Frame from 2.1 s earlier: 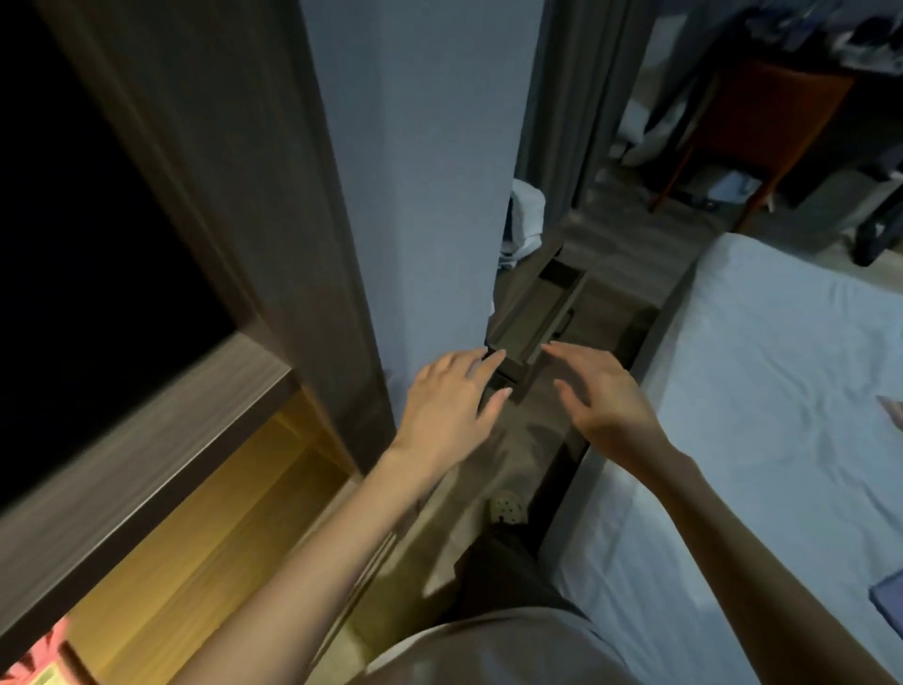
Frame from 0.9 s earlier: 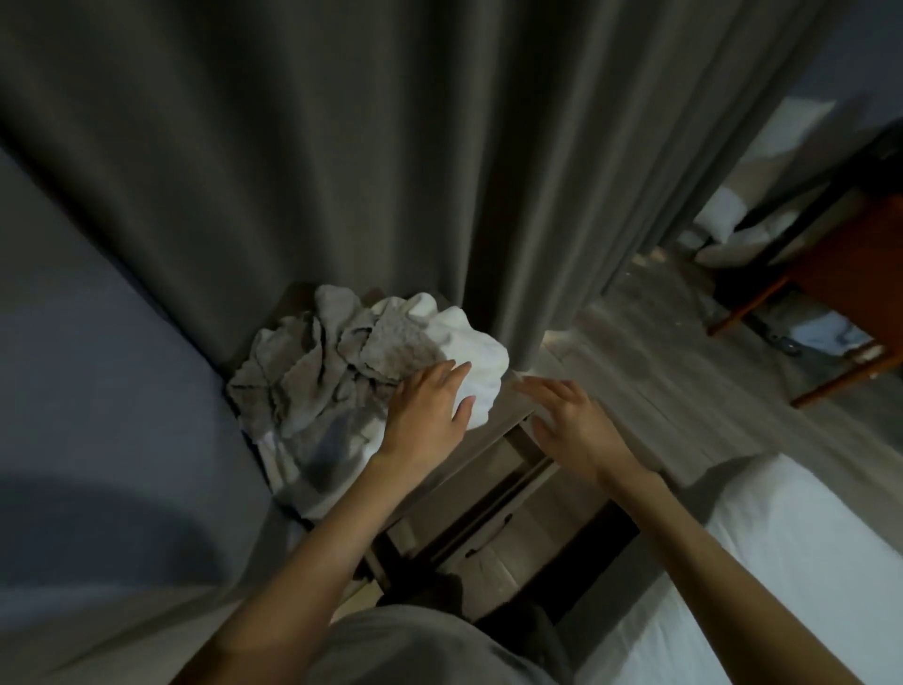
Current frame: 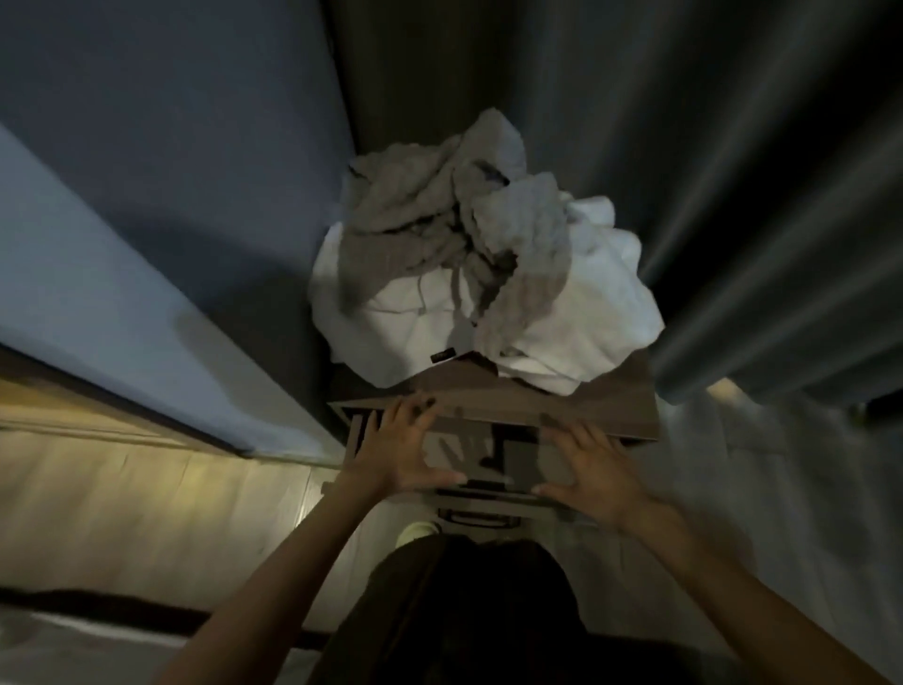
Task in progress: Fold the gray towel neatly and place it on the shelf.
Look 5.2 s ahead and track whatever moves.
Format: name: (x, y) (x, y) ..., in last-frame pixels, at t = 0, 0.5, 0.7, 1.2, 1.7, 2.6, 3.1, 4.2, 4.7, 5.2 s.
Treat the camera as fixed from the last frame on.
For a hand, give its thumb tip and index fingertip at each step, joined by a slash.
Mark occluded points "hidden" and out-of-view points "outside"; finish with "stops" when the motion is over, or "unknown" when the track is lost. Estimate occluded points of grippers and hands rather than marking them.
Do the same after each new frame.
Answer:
wooden nightstand drawer: (480, 480) (480, 470) (484, 444) (476, 445) (482, 439) hidden hidden hidden hidden hidden
bunch of gray towels: (459, 226) (459, 226) (459, 226) (459, 226) (434, 212) (449, 181) outside outside outside outside
left hand: (464, 475)/(440, 398) (437, 492)/(439, 402) (424, 445)/(439, 394) (428, 404)/(431, 370) (415, 266)/(376, 187) (408, 165)/(396, 109) outside unknown
right hand: (530, 482)/(541, 417) (522, 498)/(538, 408) (527, 461)/(544, 404) (506, 426)/(508, 409) (441, 240)/(463, 142) (453, 143)/(459, 123) outside unknown

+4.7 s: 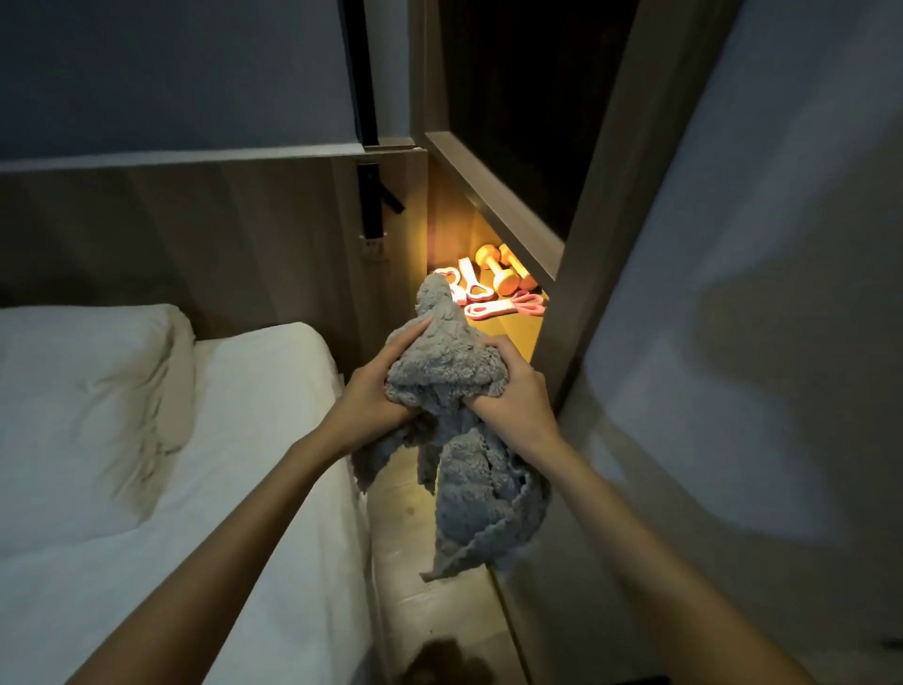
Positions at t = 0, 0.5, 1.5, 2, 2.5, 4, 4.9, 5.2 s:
bunch of gray towels: (454, 410) (438, 304) (468, 273) (444, 288) (453, 281) (425, 277) (391, 263) (391, 263)
gray textured towel: hidden hidden hidden hidden hidden hidden (516, 325) (495, 301)
left hand: (439, 397)/(429, 318) (433, 309)/(430, 252) (478, 288)/(481, 284) (485, 324)/(498, 308) (499, 315)/(519, 298) (500, 316)/(500, 315) (513, 334)/(535, 319) (497, 291)/(503, 290)
right hand: (468, 396)/(471, 350) (444, 303)/(452, 271) (494, 295)/(506, 299) (503, 327)/(506, 312) (518, 321)/(527, 323) (490, 326)/(505, 317) (525, 307)/(521, 294) (509, 295)/(503, 292)

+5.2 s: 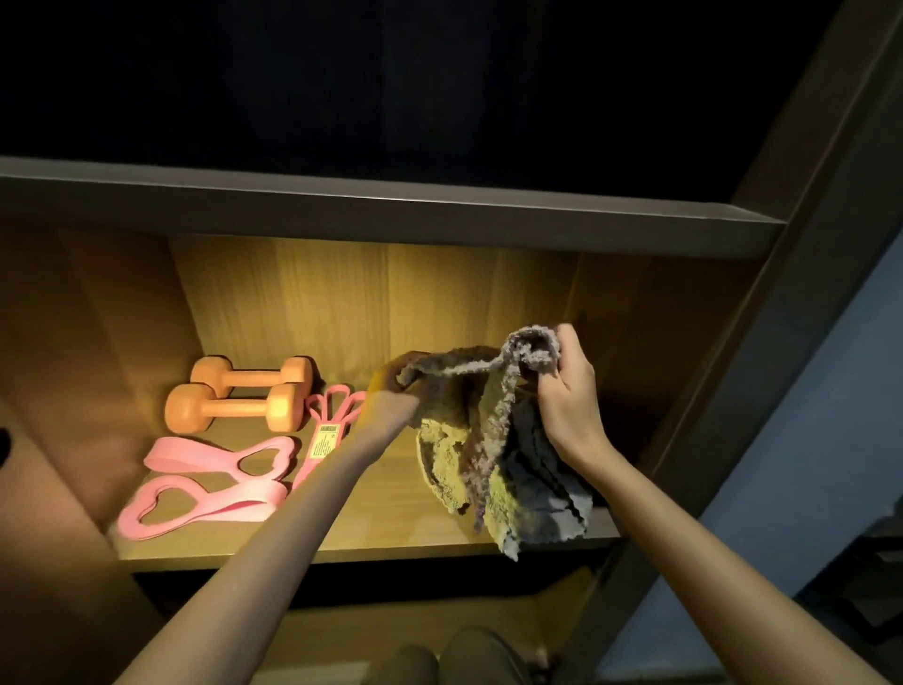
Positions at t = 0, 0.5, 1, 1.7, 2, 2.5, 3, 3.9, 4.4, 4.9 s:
gray textured towel: (480, 395) (413, 505) (441, 539) (442, 604) (452, 607) (424, 615) (485, 577) (418, 559) (391, 369) (392, 504)
left hand: (424, 390)/(433, 380) (375, 406)/(385, 403) (345, 484)/(325, 492) (416, 505)/(420, 513) (447, 527)/(443, 531) (429, 512)/(445, 513) (440, 547)/(412, 495) (376, 491)/(366, 495) (341, 344)/(338, 349) (360, 573)/(348, 572)
right hand: (535, 353)/(527, 356) (467, 477)/(474, 411) (491, 443)/(507, 460) (459, 486)/(457, 522) (460, 519)/(462, 507) (451, 535)/(445, 504) (502, 507)/(486, 490) (500, 502)/(491, 488) (459, 351)/(447, 350) (471, 548)/(450, 535)

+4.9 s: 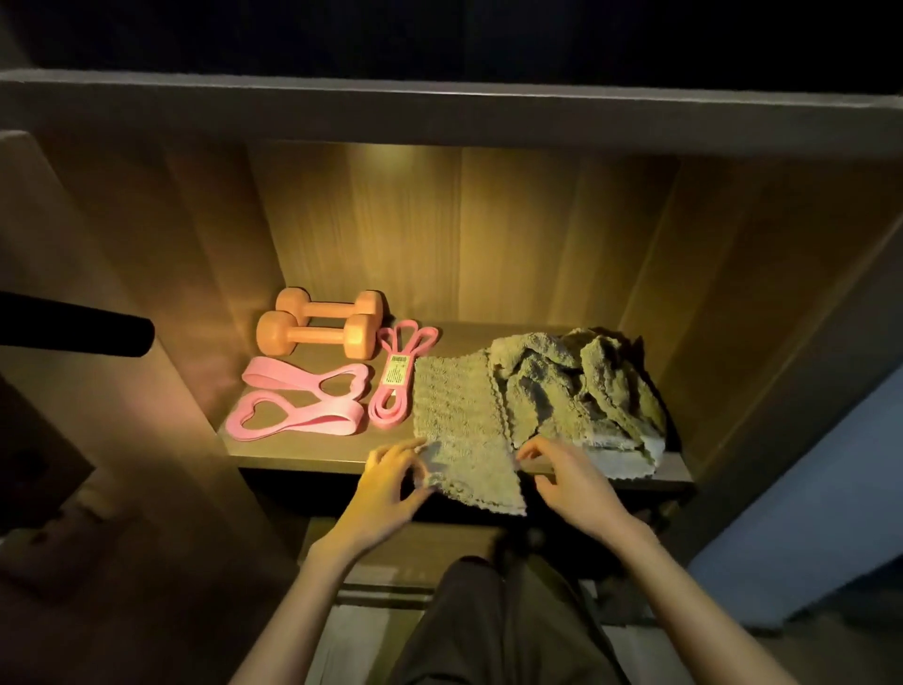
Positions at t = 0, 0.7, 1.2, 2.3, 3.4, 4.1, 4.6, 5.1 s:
bunch of gray towels: (578, 395) (582, 372) (599, 359) (602, 374) stops
gray textured towel: (463, 428) (464, 411) (465, 406) (460, 412) (475, 424) (480, 422) (481, 420) (481, 440)
left hand: (432, 486)/(422, 484) (460, 435)/(444, 428) (462, 430)/(444, 424) (424, 426)/(409, 439) (438, 479)/(456, 436) (439, 429)/(429, 452) (455, 434)/(458, 422) (440, 473)/(448, 443)
right hand: (538, 475)/(518, 461) (529, 403)/(528, 382) (563, 387)/(563, 363) (498, 440)/(504, 429) (525, 483)/(495, 451) (515, 432)/(521, 439) (538, 451)/(486, 417) (515, 477)/(493, 443)

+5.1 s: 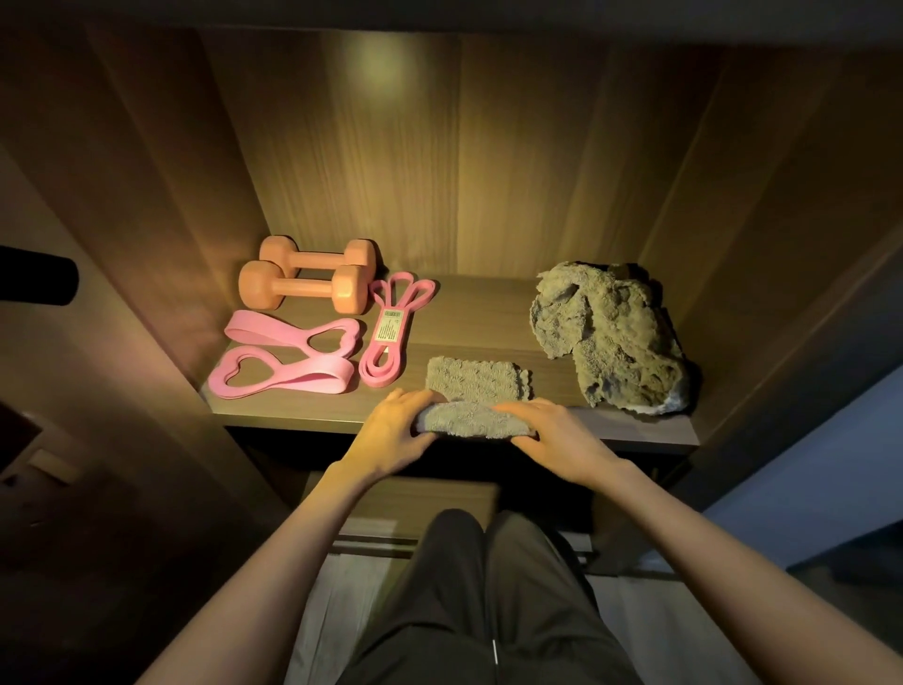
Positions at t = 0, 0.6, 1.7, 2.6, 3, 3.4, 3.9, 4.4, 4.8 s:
gray textured towel: (477, 400) (480, 395) (484, 346) (484, 279) stops
gray textured towel: hidden hidden hidden hidden hidden hidden (583, 283) (613, 301) (533, 375)
left hand: (434, 433)/(443, 402) (449, 379)/(418, 375) (430, 376)/(432, 345) (461, 358)/(455, 330) (466, 361)/(455, 334) (486, 364)/(463, 333) (533, 339)/(499, 281) (582, 297)/(581, 293) (558, 276)/(559, 272)
right hand: (513, 438)/(490, 403) (512, 389)/(520, 351) (506, 354)/(463, 330) (510, 305)/(466, 264) (524, 289)/(492, 263) (588, 309)/(577, 305) (637, 249)/(630, 227) (671, 266)/(665, 257) (581, 277)/(605, 250)

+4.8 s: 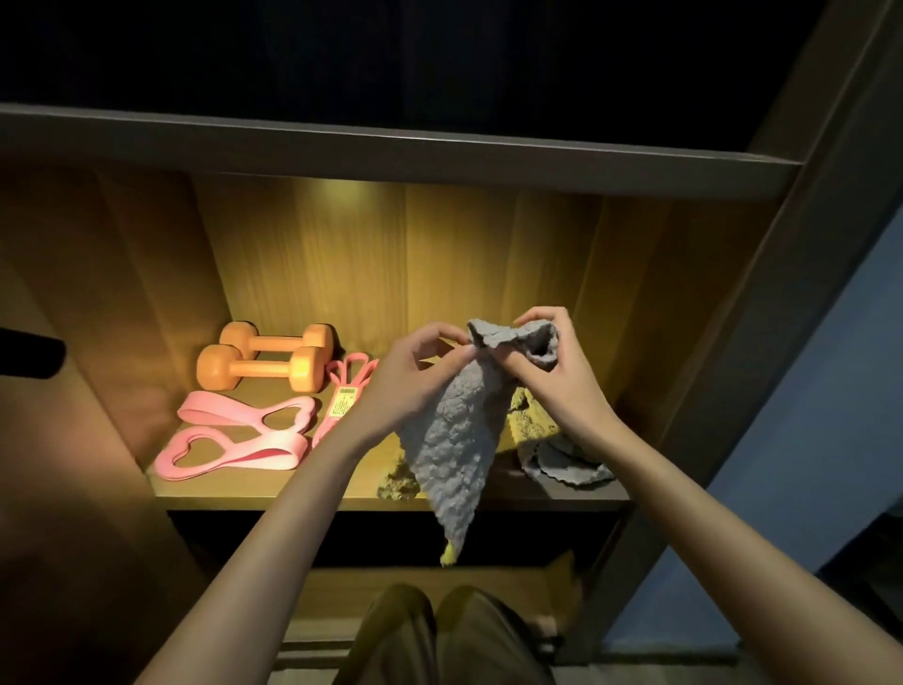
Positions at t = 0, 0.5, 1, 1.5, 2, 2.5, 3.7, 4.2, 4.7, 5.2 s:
gray textured towel: (463, 431) (397, 460) (403, 383) (438, 441) (444, 481) (449, 485) (433, 472) (423, 465) (421, 453) (427, 459)
left hand: (476, 347)/(477, 345) (380, 390)/(378, 385) (339, 316)/(356, 292) (366, 450)/(367, 444) (374, 479)/(357, 489) (380, 446)/(365, 455) (455, 424)/(449, 388) (425, 411)/(415, 419) (389, 412)/(370, 408) (378, 412)/(398, 402)
right hand: (495, 348)/(514, 327) (511, 379)/(527, 361) (547, 328)/(532, 319) (547, 448)/(533, 435) (546, 466)/(558, 493) (526, 437)/(529, 451) (475, 397)/(470, 387) (485, 380)/(510, 375) (461, 423)/(492, 377) (479, 402)/(462, 384)

